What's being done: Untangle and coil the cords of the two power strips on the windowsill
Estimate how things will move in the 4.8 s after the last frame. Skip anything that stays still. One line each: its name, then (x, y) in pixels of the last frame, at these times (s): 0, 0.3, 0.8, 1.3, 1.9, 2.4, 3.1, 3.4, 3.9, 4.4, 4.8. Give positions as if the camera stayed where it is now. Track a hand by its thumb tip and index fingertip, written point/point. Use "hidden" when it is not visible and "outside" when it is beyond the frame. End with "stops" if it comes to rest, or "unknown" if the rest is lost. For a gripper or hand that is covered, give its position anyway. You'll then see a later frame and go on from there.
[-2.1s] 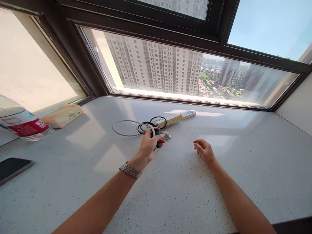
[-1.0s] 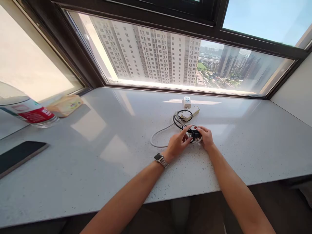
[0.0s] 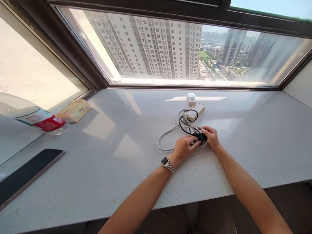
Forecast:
white power strip with grey cord: (192, 99) (191, 99) (191, 100) (190, 100) (190, 100) (189, 103) (189, 102) (189, 102) (188, 100) (186, 102) (187, 103)
cream power strip with black cord: (195, 112) (195, 111) (195, 112) (195, 112) (194, 112) (192, 116) (192, 115) (191, 114) (189, 114) (199, 115) (199, 113)
left hand: (198, 142)/(195, 145) (197, 141)/(196, 144) (199, 140)/(196, 138) (196, 133)/(195, 134) (166, 119)/(167, 118) (159, 117)/(159, 118) (188, 133)/(190, 126) (177, 125)/(183, 123) (178, 134)/(180, 125) (175, 129)/(176, 133) (182, 124)/(185, 128)
right hand: (200, 130)/(198, 130) (200, 130)/(197, 131) (203, 126)/(199, 129) (196, 134)/(195, 131) (201, 129)/(198, 127) (184, 162)/(181, 154) (188, 157)/(193, 151) (194, 144)/(195, 148) (226, 122)/(221, 129) (251, 120)/(247, 129) (212, 132)/(210, 139)

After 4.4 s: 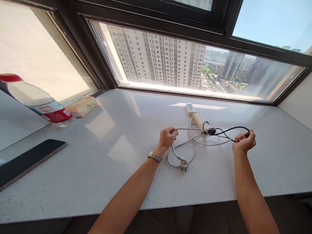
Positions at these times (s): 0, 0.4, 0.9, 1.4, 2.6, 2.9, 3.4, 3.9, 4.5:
cream power strip with black cord: (201, 122) (202, 119) (203, 122) (203, 124) (201, 119) (200, 119) (204, 119) (204, 119) (267, 140)
left hand: (177, 133)/(178, 136) (185, 128)/(187, 133) (155, 90)/(163, 91) (120, 100)/(128, 100) (184, 155)/(182, 162) (169, 176)/(168, 181) (157, 136)/(161, 139) (219, 194)/(216, 193) (205, 200)/(203, 190)
right hand: (250, 130)/(246, 138) (213, 138)/(210, 145) (194, 161)/(196, 166) (240, 154)/(238, 157) (203, 158)/(200, 159) (233, 158)/(223, 154) (196, 129)/(198, 120) (205, 131)/(199, 124) (247, 135)/(252, 132)

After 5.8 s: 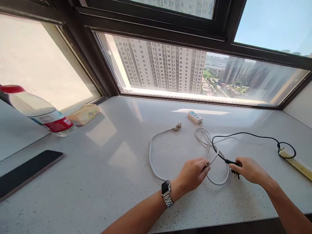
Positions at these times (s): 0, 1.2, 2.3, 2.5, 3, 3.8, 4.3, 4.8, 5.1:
white power strip with grey cord: (195, 117) (193, 115) (157, 99) stops
cream power strip with black cord: (296, 165) (291, 162) (296, 168) (296, 165) (267, 153) (228, 152) (226, 155) stops
left hand: (208, 168)/(208, 170) (204, 172)/(200, 170) (193, 141)/(194, 147) (183, 136)/(185, 142) (142, 124)/(143, 133) (207, 166)/(197, 164) (205, 159)/(197, 160) (196, 149)/(194, 157) (195, 155)/(193, 165)
right hand: (228, 163)/(236, 171) (230, 125)/(233, 129) (191, 150)/(190, 150) (185, 156)/(187, 159) (219, 143)/(226, 147) (196, 153)/(196, 158) (193, 160)/(191, 161) (195, 155)/(194, 158) (196, 158)/(196, 162)

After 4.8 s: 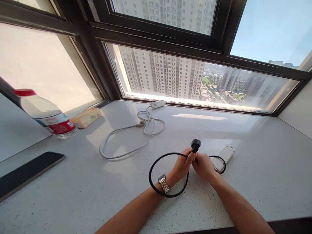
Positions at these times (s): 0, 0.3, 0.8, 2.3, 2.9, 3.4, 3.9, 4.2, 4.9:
cream power strip with black cord: (223, 158) (223, 157) (226, 155) (208, 165) (211, 161) (215, 156) (211, 155) (209, 152) (204, 152)
left hand: (194, 152)/(192, 161) (193, 158)/(192, 168) (197, 125)/(193, 142) (186, 150)/(186, 163) (194, 154)/(188, 152) (192, 152)/(189, 147) (196, 157)/(196, 158) (194, 156)/(192, 158) (191, 152)/(187, 153)
right hand: (194, 159)/(193, 162) (195, 162)/(194, 166) (202, 153)/(199, 152) (194, 160)/(195, 157) (200, 152)/(199, 150) (205, 148)/(205, 151) (203, 149)/(202, 151) (202, 155)/(207, 162) (206, 153)/(210, 164)

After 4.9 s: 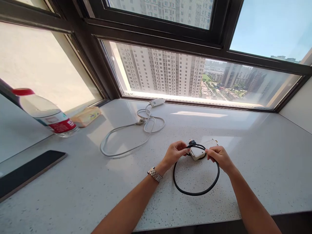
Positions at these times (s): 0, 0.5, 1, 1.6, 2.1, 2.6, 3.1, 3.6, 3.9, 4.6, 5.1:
cream power strip with black cord: (204, 149) (201, 145) (198, 146) (198, 144) (197, 145) (203, 138) (203, 140) (216, 132) (206, 138) (204, 137) (234, 137)
left hand: (190, 149)/(187, 150) (193, 148)/(192, 151) (189, 146)/(187, 148) (189, 143)/(189, 144) (204, 164)/(208, 160) (181, 143)/(181, 130) (173, 130)/(177, 125) (178, 127)/(175, 136) (179, 134)/(176, 135) (219, 146)/(214, 152) (183, 139)/(184, 141)
right hand: (206, 150)/(210, 161) (199, 150)/(201, 162) (214, 144)/(218, 151) (220, 139)/(219, 153) (208, 155)/(202, 159) (229, 138)/(227, 138) (231, 137)/(229, 138) (245, 135)/(241, 139) (235, 135)/(228, 136) (233, 136)/(227, 136) (265, 147)/(259, 144)

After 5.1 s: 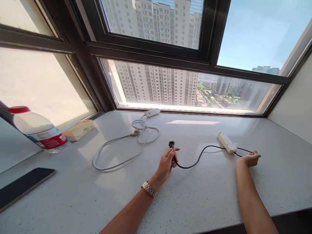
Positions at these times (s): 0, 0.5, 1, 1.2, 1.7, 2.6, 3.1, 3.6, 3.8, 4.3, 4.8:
cream power strip with black cord: (227, 143) (227, 142) (225, 141) (223, 140) (261, 154) (259, 152) (259, 152) (247, 154) (248, 154) (236, 157) (233, 161)
left hand: (177, 147)/(179, 150) (183, 156)/(185, 159) (184, 156)/(186, 159) (184, 156)/(186, 160) (185, 156)/(187, 158) (141, 142)/(147, 143) (165, 143)/(168, 149) (195, 166)/(194, 168) (193, 163)/(193, 167) (152, 136)/(150, 152) (156, 140)/(150, 153)
right hand: (257, 151)/(252, 149) (252, 146)/(251, 145) (228, 144)/(232, 145) (229, 141)/(231, 146) (231, 142)/(233, 139) (220, 151)/(227, 155) (211, 146)/(210, 150) (194, 158)/(184, 159) (197, 156)/(186, 153) (201, 158)/(209, 162) (202, 164)/(202, 169)

